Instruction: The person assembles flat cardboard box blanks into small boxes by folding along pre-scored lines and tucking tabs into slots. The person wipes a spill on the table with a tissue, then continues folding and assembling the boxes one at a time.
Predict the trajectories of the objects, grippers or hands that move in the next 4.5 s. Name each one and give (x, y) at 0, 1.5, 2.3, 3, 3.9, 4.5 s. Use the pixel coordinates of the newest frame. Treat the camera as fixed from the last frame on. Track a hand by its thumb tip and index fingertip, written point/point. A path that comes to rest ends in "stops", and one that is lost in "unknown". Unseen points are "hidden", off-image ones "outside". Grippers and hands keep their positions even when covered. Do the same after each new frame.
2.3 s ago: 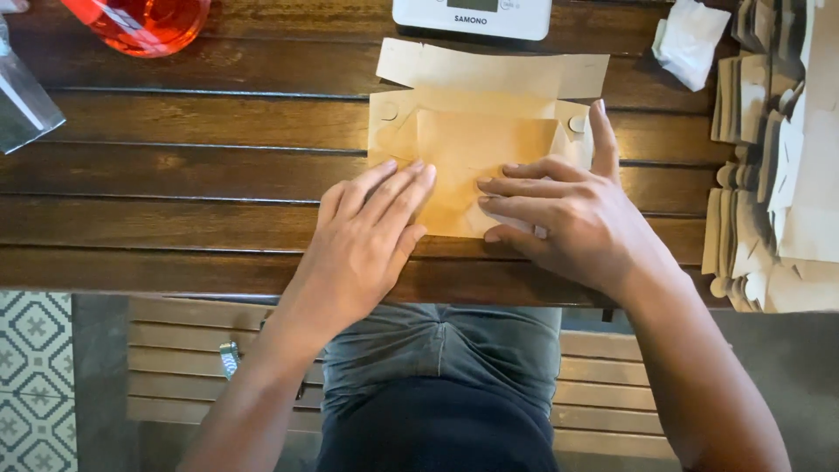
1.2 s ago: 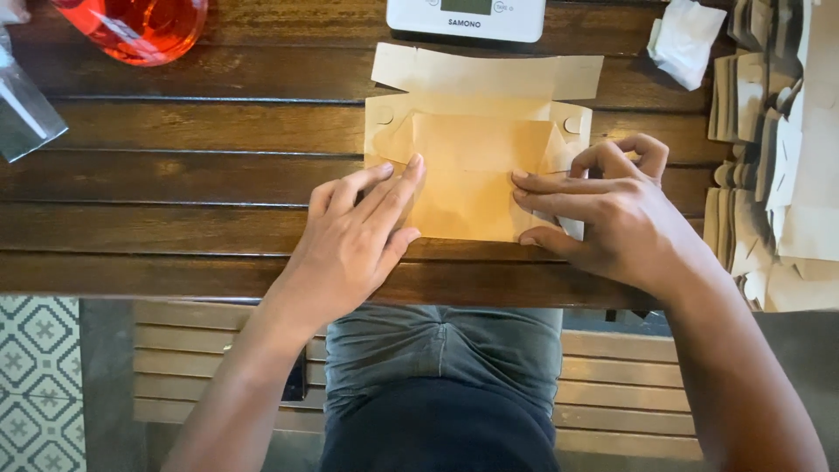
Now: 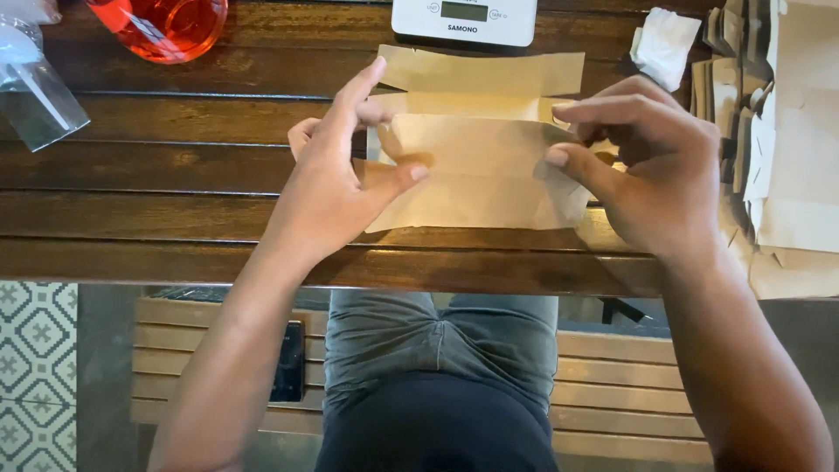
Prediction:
left hand: (422, 172)/(379, 66) (422, 260)/(420, 236) (416, 250)/(418, 228) (475, 254)/(487, 225) (413, 254)/(405, 235) (411, 254)/(412, 239)
right hand: (547, 153)/(563, 114) (517, 251)/(514, 231) (435, 247)/(423, 231) (510, 249)/(501, 230) (444, 257)/(436, 238) (512, 252)/(502, 234)

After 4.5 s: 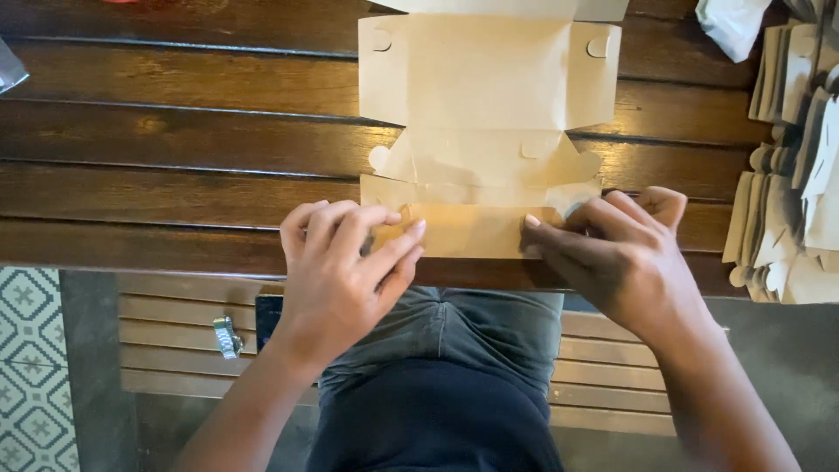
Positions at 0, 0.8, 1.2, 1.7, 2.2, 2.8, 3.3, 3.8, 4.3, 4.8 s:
brown cardboard box blank: (482, 135) (485, 134) (485, 134) (483, 135) (484, 134) (483, 138) (492, 139) (496, 143) (529, 179) (539, 155)
left hand: (420, 246)/(421, 229) (422, 250)/(415, 234) (419, 254)/(409, 233) (419, 255)/(409, 233) (419, 254)/(407, 232) (432, 316)/(426, 259) (398, 13)/outside outside (356, 251)/(319, 185) (387, 99)/(348, 13)
right hand: (534, 244)/(524, 226) (524, 244)/(523, 230) (426, 248)/(425, 241) (534, 248)/(527, 229) (537, 248)/(527, 228) (544, 285)/(549, 280) (523, 281)/(526, 285) (539, 279)/(539, 290) (695, 143)/(683, 168) (736, 106)/(721, 88)

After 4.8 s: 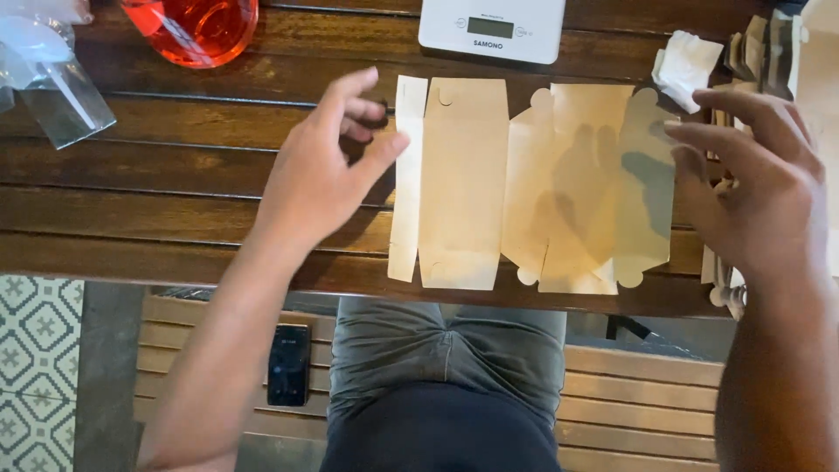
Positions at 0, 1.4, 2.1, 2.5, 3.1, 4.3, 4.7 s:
left hand: (405, 137)/(376, 75) (404, 129)/(413, 127) (405, 152)/(384, 129) (399, 145)/(376, 115) (392, 146)/(363, 111) (396, 158)/(363, 110) (397, 158)/(365, 110)
right hand: (688, 144)/(673, 129) (703, 19)/(709, 14) (519, 141)/(518, 122) (424, 141)/(406, 124) (429, 147)/(388, 130) (423, 144)/(386, 131) (414, 148)/(388, 130)

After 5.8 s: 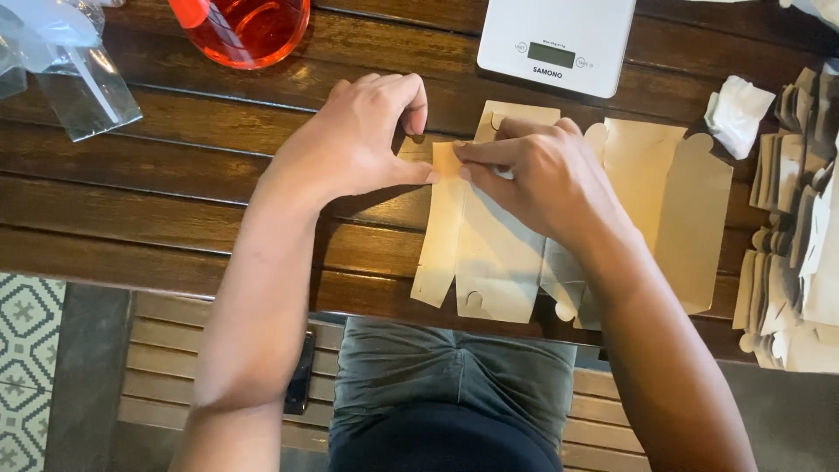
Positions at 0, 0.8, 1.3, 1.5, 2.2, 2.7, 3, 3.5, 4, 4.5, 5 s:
left hand: (436, 181)/(411, 133) (433, 180)/(409, 134) (433, 181)/(409, 133) (437, 182)/(409, 133) (431, 181)/(415, 138) (441, 178)/(448, 152) (458, 165)/(452, 149) (447, 158)/(472, 161) (478, 176)/(458, 164) (473, 177)/(466, 162) (469, 172)/(467, 158)
right hand: (464, 167)/(457, 150) (472, 166)/(461, 148) (467, 165)/(462, 149) (443, 169)/(436, 157) (465, 168)/(465, 151) (501, 162)/(500, 104) (526, 162)/(531, 96) (500, 190)/(501, 175) (491, 169)/(482, 150) (481, 169)/(472, 161) (533, 179)/(531, 154)

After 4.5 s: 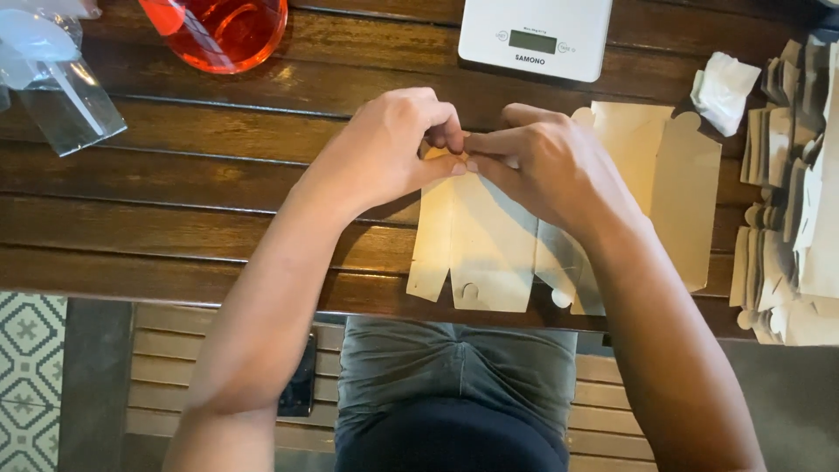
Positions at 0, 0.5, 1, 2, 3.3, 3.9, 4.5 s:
left hand: (462, 169)/(454, 155) (457, 165)/(455, 151) (457, 164)/(454, 151) (463, 170)/(442, 140) (459, 174)/(446, 147) (459, 171)/(458, 153) (462, 175)/(441, 130)
right hand: (468, 161)/(460, 154) (522, 169)/(519, 143) (486, 165)/(485, 143) (464, 148)/(459, 140) (470, 148)/(470, 140) (514, 170)/(516, 142) (460, 163)/(457, 144)

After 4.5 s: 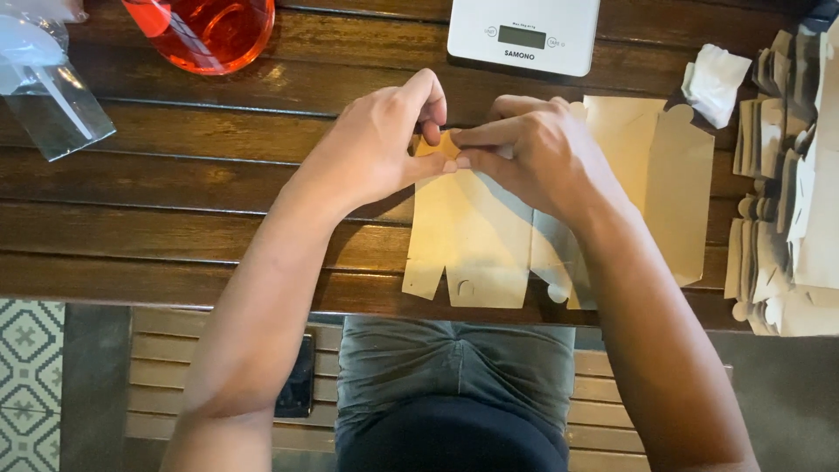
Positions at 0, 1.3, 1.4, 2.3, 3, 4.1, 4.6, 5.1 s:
left hand: (456, 172)/(433, 127) (447, 164)/(453, 145) (446, 161)/(453, 146) (466, 173)/(501, 160) (517, 171)/(525, 155) stops
right hand: (453, 160)/(450, 142) (528, 164)/(529, 143) (528, 166)/(526, 129) (557, 171)/(563, 162) (552, 171)/(542, 143) (544, 168)/(541, 147) (555, 167)/(554, 149) (546, 169)/(541, 141)

